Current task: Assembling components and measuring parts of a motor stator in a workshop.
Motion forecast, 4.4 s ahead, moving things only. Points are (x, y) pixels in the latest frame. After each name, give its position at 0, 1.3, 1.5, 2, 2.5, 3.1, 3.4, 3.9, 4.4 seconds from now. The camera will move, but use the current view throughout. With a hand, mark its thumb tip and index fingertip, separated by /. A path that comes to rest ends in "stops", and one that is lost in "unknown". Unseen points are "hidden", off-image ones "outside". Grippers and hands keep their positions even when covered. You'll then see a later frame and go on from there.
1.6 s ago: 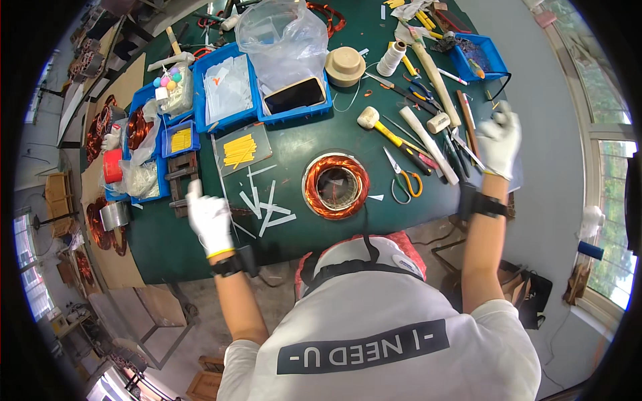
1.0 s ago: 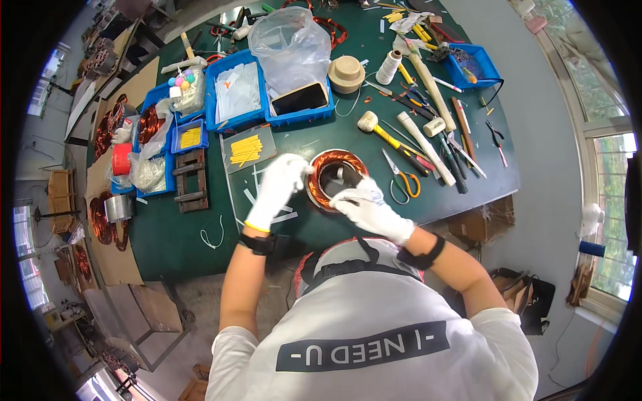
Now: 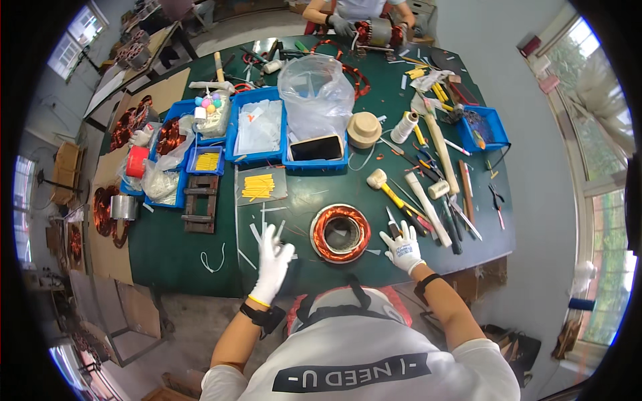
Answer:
clear plastic bag: (316, 95) (307, 112) (298, 120) (303, 116) (304, 111) (311, 104) (313, 103) (313, 103) (314, 95)
left hand: (288, 247)/(274, 229) (310, 128)/(311, 120) (299, 127)/(298, 126) (304, 130)/(306, 122) (322, 129)/(329, 122) (325, 110)/(329, 105) (311, 99)/(312, 92) (302, 90)/(301, 86) (327, 116)/(328, 119)
right hand: (387, 257)/(385, 234) (412, 236)/(414, 223) (427, 249)/(434, 232) (389, 274)/(385, 264) (395, 232)/(390, 219) (402, 227)/(400, 211) (399, 228)/(399, 213) (397, 228)/(398, 215) (413, 172)/(427, 146)

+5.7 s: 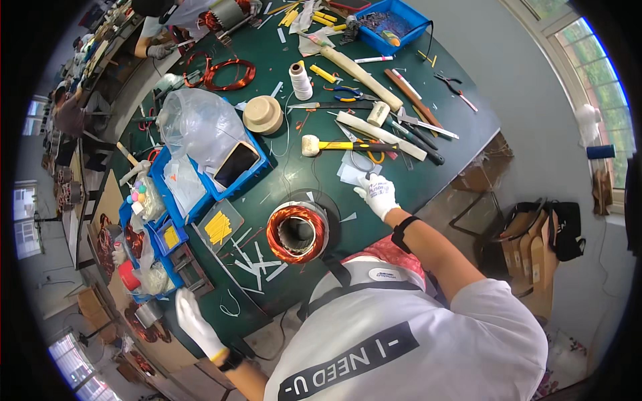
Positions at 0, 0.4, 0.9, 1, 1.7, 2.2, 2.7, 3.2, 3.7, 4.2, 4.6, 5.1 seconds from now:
left hand: (179, 296)/(180, 285) (247, 301)/(250, 297) (283, 342)/(285, 340) (273, 339)/(275, 337) (283, 284)/(279, 276) (285, 271)/(277, 262) (286, 251)/(277, 240) (294, 268)/(285, 263) (370, 346)/(377, 349) (295, 261)/(248, 250) (236, 219)/(237, 206) (200, 323)/(197, 320)
right hand: (362, 188)/(364, 186) (373, 226)/(374, 224) (528, 367)/(531, 377) (534, 364)/(535, 374) (385, 257)/(383, 249) (377, 225)/(375, 219) (385, 194)/(385, 189) (410, 220)/(412, 215) (403, 261)/(391, 260) (312, 252)/(306, 240) (311, 186)/(304, 179) (477, 142)/(477, 117)

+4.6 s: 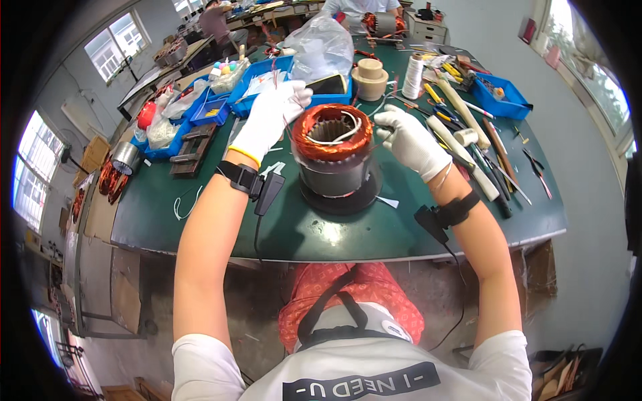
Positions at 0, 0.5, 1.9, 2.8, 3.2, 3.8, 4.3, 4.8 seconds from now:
bunch of white insulation strips: (272, 171) (272, 171) (262, 169) (352, 230) (361, 228) (373, 223) (367, 225) (369, 217)
left hand: (291, 88)/(301, 86) (149, 158)/(151, 155) (254, 184)/(255, 179) (353, 241)/(368, 242) (353, 247)/(367, 248) (365, 240)/(378, 247) (362, 233)/(374, 242) (353, 214)/(379, 228)
right hand: (379, 114)/(375, 113) (558, 132)/(557, 116) (449, 225)/(441, 214) (361, 232)/(355, 215) (357, 255)/(350, 237) (383, 224)/(384, 190) (377, 239)/(372, 223) (366, 240)/(366, 222)

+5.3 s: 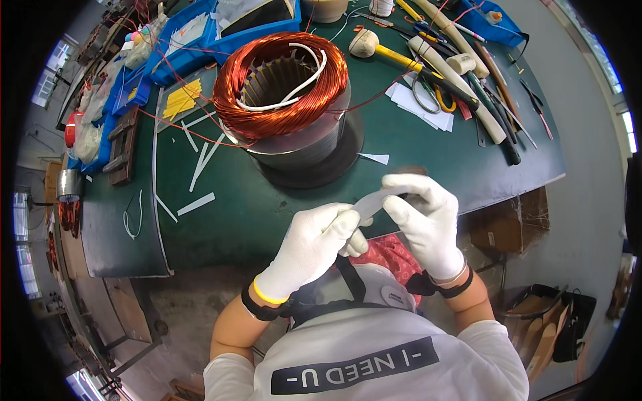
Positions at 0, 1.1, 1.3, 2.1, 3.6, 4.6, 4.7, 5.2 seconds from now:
bunch of white insulation strips: (369, 205) (351, 214) (326, 209) (313, 220) (318, 215) (326, 214) (323, 213) (321, 217)
thick white plastic stick: (460, 87) (460, 87) (460, 87) (460, 87) (460, 87) (460, 87) (460, 87) (470, 97)
left hand: (353, 212)/(364, 222) (346, 232)/(348, 244) (322, 218)/(333, 233) (309, 225)/(306, 222) (312, 224)/(310, 221) (318, 224)/(316, 219) (316, 223)/(313, 218) (313, 225)/(310, 220)
right hand: (387, 204)/(384, 179) (397, 180)/(387, 159) (511, 103)/(510, 95) (483, 94)/(481, 90) (479, 100)/(476, 96) (492, 118)/(488, 115) (495, 114)/(492, 113) (484, 115)/(485, 112)

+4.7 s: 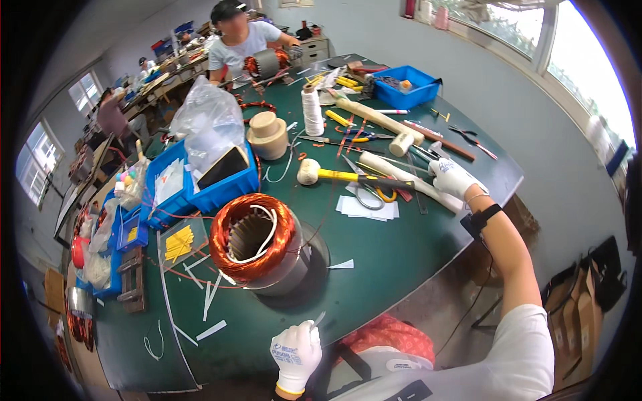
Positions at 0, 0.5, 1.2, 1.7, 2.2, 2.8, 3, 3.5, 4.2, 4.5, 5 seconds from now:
bunch of white insulation strips: (318, 320) (317, 323) (318, 321) (319, 326) (316, 321) (321, 317) (320, 316) (303, 318) (350, 308) (344, 324) (286, 281)
thick white plastic stick: (409, 180) (408, 179) (438, 131) (441, 128) (447, 143) stops
long flat steel blade: (418, 198) (418, 198) (418, 198) (418, 198) (418, 198) (395, 163) (347, 197) (382, 180) (282, 268) (287, 267) (325, 225)
left hand: (315, 329)/(312, 326) (313, 331)/(310, 328) (313, 330)/(310, 326) (312, 333)/(310, 330) (312, 331)/(308, 326) (314, 328)/(311, 324) (313, 327)/(311, 324) (308, 329)/(311, 331) (347, 316)/(367, 330) (343, 328)/(345, 322) (264, 301)/(261, 293)
right hand: (437, 177)/(435, 177) (428, 184)/(429, 179) (453, 157)/(460, 148) (461, 143)/(461, 133) (447, 156)/(446, 152) (415, 182)/(421, 178) (383, 207)/(391, 194) (411, 187)/(411, 184) (357, 301)/(342, 284) (353, 309)/(350, 304) (303, 265)/(298, 263)

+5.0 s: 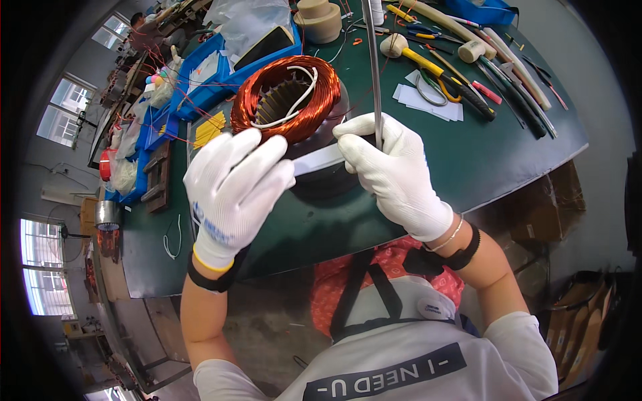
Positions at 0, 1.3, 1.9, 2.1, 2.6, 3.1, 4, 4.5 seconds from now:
bunch of white insulation strips: (316, 159) (355, 122) (370, 119) (370, 127) (326, 146) (321, 147) (340, 120) (342, 117)
long flat steel blade: (375, 70) (417, 150) (427, 154) (391, 156) (372, 165) (407, 69) (368, 43) (393, 139)
left hand: (286, 184)/(282, 171) (324, 160)/(317, 160) (349, 160)/(337, 151) (340, 168)/(345, 155) (300, 180)/(298, 158) (293, 172)/(290, 152) (301, 153)/(303, 132) (313, 148)/(311, 134)
right hand: (341, 141)/(335, 138) (524, 196)/(491, 157) (468, 170)/(456, 157) (458, 174)/(444, 157) (470, 204)/(454, 180) (395, 176)/(392, 159) (373, 109)/(369, 114) (499, 195)/(473, 156)

